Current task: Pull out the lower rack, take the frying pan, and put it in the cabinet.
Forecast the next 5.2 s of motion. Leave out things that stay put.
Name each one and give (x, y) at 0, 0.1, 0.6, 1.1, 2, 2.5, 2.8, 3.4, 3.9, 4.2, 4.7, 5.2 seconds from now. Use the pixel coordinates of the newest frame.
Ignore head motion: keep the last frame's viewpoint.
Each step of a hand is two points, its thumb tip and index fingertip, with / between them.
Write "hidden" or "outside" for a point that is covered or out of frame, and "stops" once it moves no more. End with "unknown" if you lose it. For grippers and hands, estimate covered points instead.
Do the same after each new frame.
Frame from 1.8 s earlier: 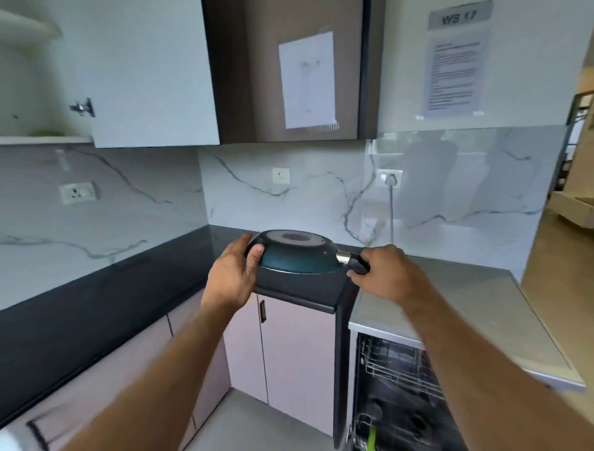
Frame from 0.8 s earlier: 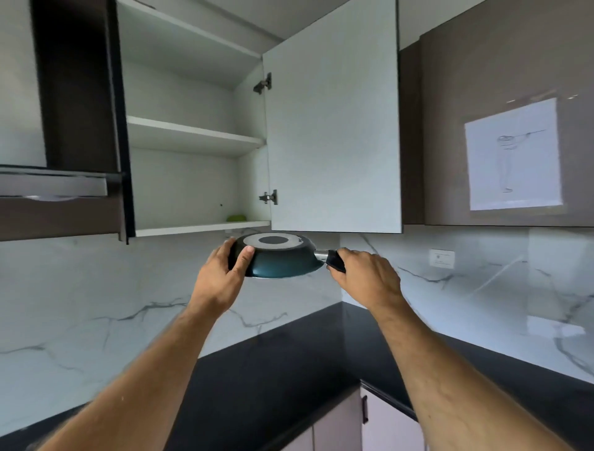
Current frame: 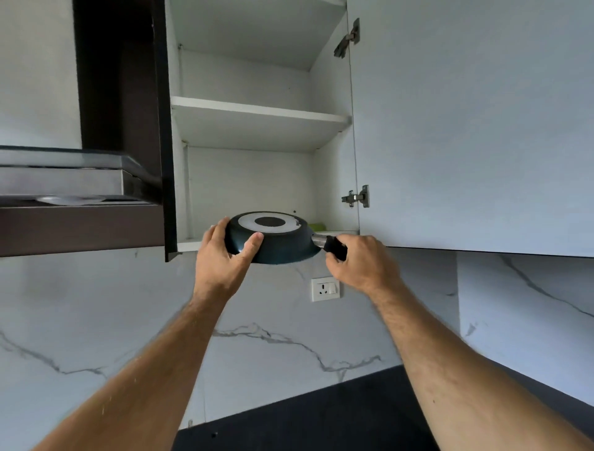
dark teal frying pan: (272, 237) (275, 229) (259, 214) (242, 217) (230, 228) (233, 227) (234, 228) (231, 228) (232, 229) (231, 229) (240, 231) (220, 231)
left hand: (257, 232)/(229, 216) (263, 225)/(233, 211) (259, 213)/(223, 198) (228, 194)/(207, 206) (245, 228)/(212, 223) (247, 230)/(212, 221) (247, 231)/(211, 223) (244, 229)/(209, 223) (245, 225)/(209, 216) (243, 230)/(213, 216) (246, 216)/(235, 198) (243, 216)/(242, 195)
right hand: (329, 253)/(336, 252) (329, 243)/(336, 242) (302, 222)/(312, 227) (274, 223)/(282, 230) (260, 229)/(268, 234) (275, 229)/(266, 229) (277, 228)/(266, 227) (274, 231)/(264, 224) (278, 227)/(264, 226) (274, 230)/(264, 226) (266, 221)/(271, 223) (279, 215)/(282, 217)

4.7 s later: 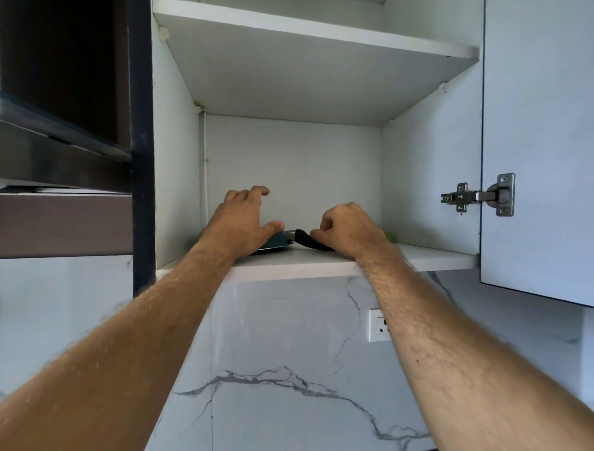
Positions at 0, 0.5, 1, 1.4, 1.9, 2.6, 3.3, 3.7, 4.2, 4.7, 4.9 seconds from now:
dark teal frying pan: (272, 242) (241, 241) (241, 241) (241, 241) (241, 241) (241, 241) hidden hidden hidden hidden hidden
brown ribbed cabinet door with white inside: (538, 147) (538, 147) (538, 147) (538, 147) hidden hidden hidden outside (329, 51) (334, 124) (334, 124)
left hand: (282, 220)/(266, 189) (277, 220)/(277, 185) (357, 188)/(411, 143) outside unknown
right hand: (313, 230)/(321, 233) (336, 221)/(341, 224) (503, 202)/(503, 196) outside unknown

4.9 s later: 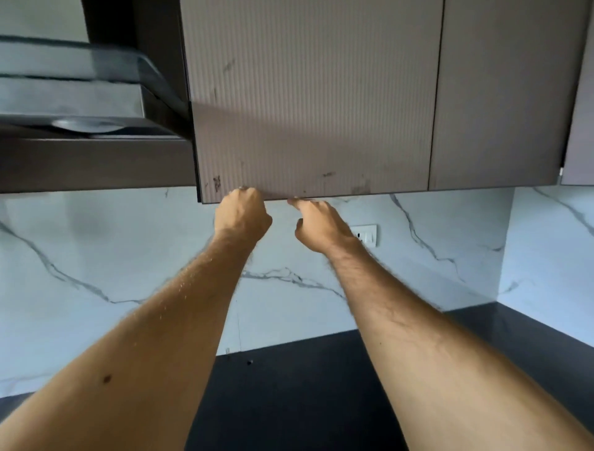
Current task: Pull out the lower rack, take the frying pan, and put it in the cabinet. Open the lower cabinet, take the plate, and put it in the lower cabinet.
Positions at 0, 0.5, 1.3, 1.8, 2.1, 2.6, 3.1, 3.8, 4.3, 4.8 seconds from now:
left hand: (251, 210)/(255, 208) (294, 326)/(308, 296) outside outside outside outside outside outside outside unknown
right hand: (306, 222)/(290, 197) (368, 347)/(357, 315) outside outside outside outside outside unknown

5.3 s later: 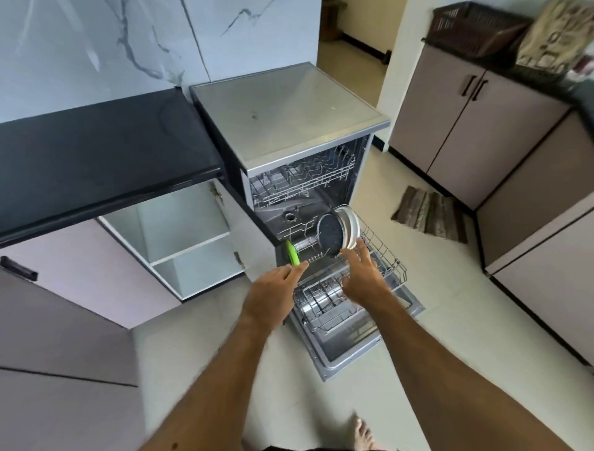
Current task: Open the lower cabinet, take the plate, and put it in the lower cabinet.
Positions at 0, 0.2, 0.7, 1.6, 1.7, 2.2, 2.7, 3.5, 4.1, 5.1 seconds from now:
white speckled plate: (348, 229) (348, 229) (348, 229) (348, 229) (348, 229) (348, 229) (344, 222) (342, 223) (338, 225) (276, 248)
white speckled plate: (355, 226) (355, 226) (355, 226) (355, 226) (355, 226) (355, 226) (355, 226) (349, 222) (367, 223) (327, 214)
left hand: (282, 297)/(302, 265) (319, 297)/(337, 265) (357, 278)/(363, 242) (349, 229)/(350, 207) (354, 229)/(354, 208) (369, 234)/(363, 222) (358, 227)/(353, 219) (357, 215)/(361, 227) (358, 219)/(353, 221) (318, 253)/(302, 248)
right hand: (351, 283)/(342, 247) (381, 284)/(369, 250) (403, 269)/(390, 235) (395, 226)/(383, 207) (397, 221)/(385, 205) (389, 228)/(378, 218) (366, 229)/(363, 234) (357, 241)/(352, 244) (381, 237)/(378, 240) (359, 226)/(355, 216)

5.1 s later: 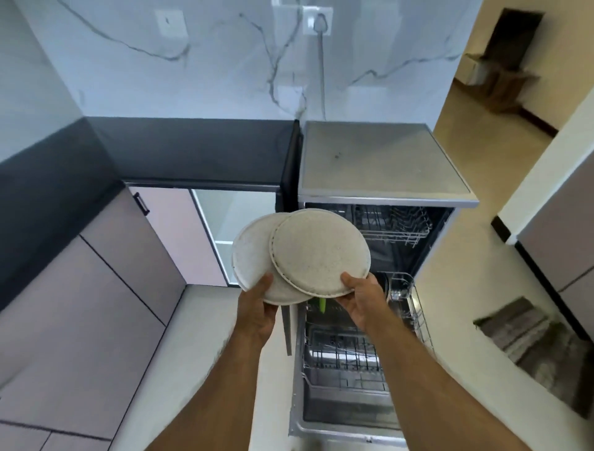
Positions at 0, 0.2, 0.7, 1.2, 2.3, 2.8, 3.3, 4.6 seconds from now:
white speckled plate: (265, 260) (244, 261) (176, 270) (95, 232) (130, 230) (192, 235) (219, 223) (244, 197)
white speckled plate: (320, 253) (300, 244) (245, 244) (170, 213) (182, 224) (227, 233) (249, 221) (265, 194)
left hand: (274, 275)/(268, 265) (258, 279)/(247, 268) (191, 291)/(182, 282) (88, 249)/(86, 241) (126, 241)/(129, 236) (189, 247)/(191, 242) (222, 234)/(222, 231) (238, 201)/(240, 194)
right hand: (339, 277)/(348, 268) (322, 267)/(332, 257) (256, 269)/(275, 250) (170, 237)/(198, 223) (177, 243)/(200, 234) (225, 246)/(241, 241) (249, 232)/(264, 225) (267, 198)/(271, 198)

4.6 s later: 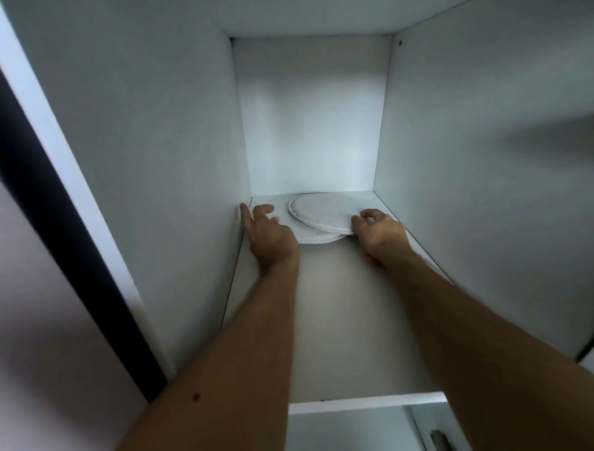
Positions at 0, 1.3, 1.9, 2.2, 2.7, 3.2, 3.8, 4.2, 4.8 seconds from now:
left hand: (271, 231)/(273, 210) (325, 235)/(294, 227) (319, 233)/(317, 235) (315, 239)/(317, 235) (326, 229)/(316, 235) (327, 251)/(310, 263) (409, 73)/(377, 125) unknown
right hand: (358, 214)/(360, 216) (349, 236)/(335, 219) (339, 236)/(323, 225) (343, 236)/(328, 221) (346, 231)/(343, 230) (381, 246)/(372, 262) (544, 107)/(481, 122) unknown

